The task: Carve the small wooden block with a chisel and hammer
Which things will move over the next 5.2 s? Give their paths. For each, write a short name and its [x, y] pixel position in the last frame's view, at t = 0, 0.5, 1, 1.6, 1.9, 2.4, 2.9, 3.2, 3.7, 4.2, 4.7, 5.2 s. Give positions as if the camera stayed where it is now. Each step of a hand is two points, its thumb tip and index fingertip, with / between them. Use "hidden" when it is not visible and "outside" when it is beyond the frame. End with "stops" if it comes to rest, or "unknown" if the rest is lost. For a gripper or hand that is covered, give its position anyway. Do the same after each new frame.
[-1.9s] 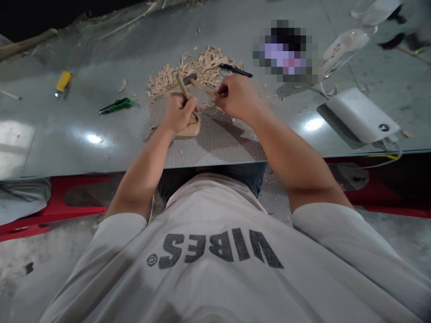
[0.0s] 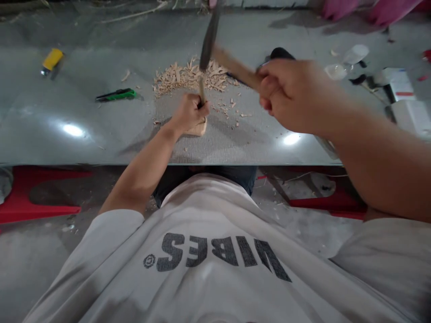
wooden-handled hammer: [239, 70] [242, 50] [241, 59] [239, 70] [233, 43] [246, 52] [249, 52] [249, 53] [247, 55] [246, 57] [244, 58] [241, 60]
slim wooden-handled chisel: [203, 99] [205, 102] [205, 102] [202, 105] [201, 105] [192, 104] stops
left hand: [213, 106]/[199, 114] [216, 107]/[199, 117] [214, 109]/[199, 118] [217, 110]/[204, 113] [214, 109]/[203, 114] [205, 107]/[196, 112] [204, 104]/[194, 110] [204, 105]/[195, 112] [203, 106]/[193, 111] stops
right hand: [256, 80]/[265, 96] [267, 80]/[265, 98] unknown

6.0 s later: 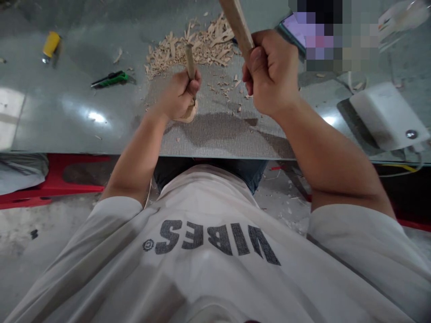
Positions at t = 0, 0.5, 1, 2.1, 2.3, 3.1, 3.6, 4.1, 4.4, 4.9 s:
wooden-handled hammer: [236, 20] [245, 23] [240, 31] [261, 29] [224, 40] [220, 52] [219, 51] [214, 62] [216, 52] [223, 40]
slim wooden-handled chisel: [192, 74] [192, 76] [192, 76] [189, 78] [191, 79] [176, 77] [157, 73] [171, 75] [174, 78] [174, 78]
left hand: [203, 84]/[197, 93] [203, 87]/[194, 92] [203, 87]/[194, 93] [197, 81]/[194, 95] [197, 78]/[195, 94] [140, 33]/[168, 77] [110, 35]/[145, 67] [121, 29]/[161, 74] [119, 25]/[168, 79] [133, 26]/[167, 78]
right hand: [252, 38]/[239, 62] [261, 41]/[246, 67] [263, 41]/[253, 68] [263, 33]/[260, 66] [248, 59]/[252, 79] [243, 67]/[242, 84] [243, 69]/[243, 86] [239, 78]/[237, 89] [240, 74]/[240, 89] [248, 56]/[237, 76]

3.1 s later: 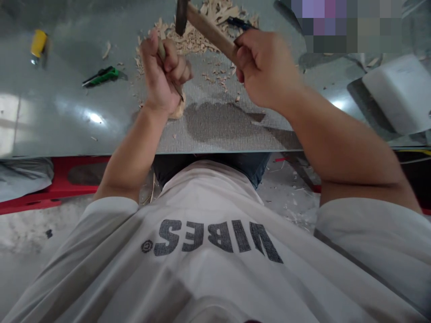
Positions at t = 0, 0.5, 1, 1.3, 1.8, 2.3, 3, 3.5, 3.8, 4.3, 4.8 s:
wooden-handled hammer: [214, 36] [213, 35] [208, 48] [208, 36] [215, 20] [213, 20] [202, 29] [200, 29] [200, 28] [206, 9] [207, 1]
slim wooden-handled chisel: [169, 69] [148, 66] [162, 67] [165, 69] [165, 70] [166, 68] [165, 69] [165, 68] [167, 68] [174, 63] [187, 64]
left hand: [125, 22]/[160, 69] [94, 27]/[135, 61] [104, 18]/[152, 66] [99, 12]/[159, 71] [114, 13]/[158, 71] [152, 39]/[162, 69] [153, 32]/[161, 72] [141, 35]/[162, 71] [162, 43]/[165, 69] [197, 63]/[175, 78] [210, 68]/[182, 78]
right hand: [240, 52]/[240, 71] [240, 53]/[241, 73] [236, 64]/[235, 77] [237, 59]/[238, 77] [244, 36]/[233, 62] [245, 37]/[228, 61] [237, 47]/[227, 72] [234, 47]/[224, 72] [235, 46]/[222, 70] [231, 29]/[236, 55] [237, 20]/[255, 50]

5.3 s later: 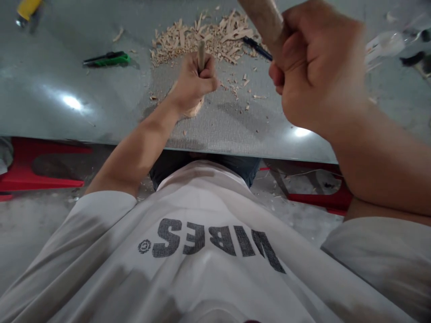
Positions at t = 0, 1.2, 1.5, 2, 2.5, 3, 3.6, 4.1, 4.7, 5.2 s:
wooden-handled hammer: [261, 13] [249, 28] [293, 2] [233, 37] outside [243, 29] [239, 33] [240, 33] [268, 38] [265, 47]
slim wooden-handled chisel: [201, 68] [200, 70] [199, 70] [198, 72] [199, 73] [191, 69] [180, 64] [192, 70] [187, 64] [186, 65]
left hand: [222, 74]/[195, 79] [203, 49]/[195, 82] [217, 78]/[189, 81] [217, 85]/[190, 83] [212, 66]/[190, 81] [176, 1]/[183, 74] outside/[171, 62] outside/[184, 77] [204, 49]/[187, 69] [201, 79]/[180, 73]
right hand: [275, 41]/[274, 70] [262, 47]/[270, 78] outside/[263, 29] [248, 49]/[265, 78] outside/[266, 47] [251, 42]/[250, 66] [252, 44]/[252, 68] [253, 37]/[248, 70] [289, 26]/[263, 67] [289, 27]/[266, 71]

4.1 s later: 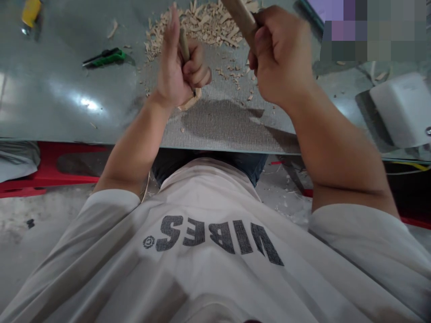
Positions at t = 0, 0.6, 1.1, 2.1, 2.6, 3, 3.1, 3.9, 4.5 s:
wooden-handled hammer: [238, 11] [269, 14] [267, 25] [268, 24] [266, 22] [263, 21] [260, 22] [211, 31] [276, 13]
slim wooden-handled chisel: [188, 61] [183, 54] [182, 55] [177, 51] [178, 51] [180, 49] [179, 49] [175, 46] [169, 42]
left hand: outside/[180, 69] [200, 34]/[184, 60] [200, 69]/[177, 65] [196, 63]/[177, 61] [198, 63]/[174, 58] [195, 66]/[173, 58] [195, 66]/[173, 58] [195, 49]/[168, 58] [191, 50]/[167, 54]
right hand: [253, 14]/[250, 53] outside/[266, 50] outside/[270, 54] outside/[276, 51] [288, 4]/[258, 56] [283, 17]/[247, 40] [280, 20]/[247, 40] [247, 50]/[232, 68] [293, 18]/[256, 18]

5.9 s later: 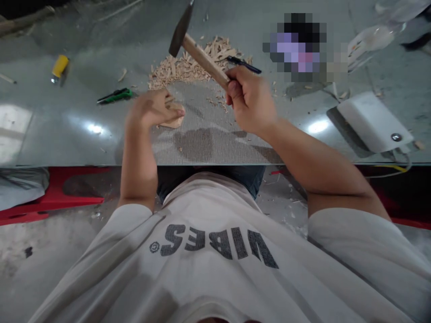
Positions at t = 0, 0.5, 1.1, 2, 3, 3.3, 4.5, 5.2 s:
wooden-handled hammer: [207, 64] [209, 54] [208, 56] [236, 37] [228, 47] [223, 53] [217, 77] [228, 62]
slim wooden-handled chisel: [168, 100] [184, 92] [191, 94] [194, 95] [193, 97] [190, 96] [192, 98] [194, 100]
small wooden block: [172, 118] [190, 117] stops
left hand: [180, 112]/[169, 99] [184, 60]/[185, 96] [202, 63]/[188, 98] [211, 78]/[193, 102] [208, 83]/[191, 104] [204, 81]/[188, 98] [207, 86]/[190, 102] [206, 88]/[191, 106]
right hand: [225, 83]/[220, 89] [224, 78]/[221, 86] [232, 77]/[224, 88] [267, 55]/[250, 75] [258, 56]/[250, 77] [258, 62]/[241, 77] [244, 84]/[238, 95] [253, 78]/[258, 93]

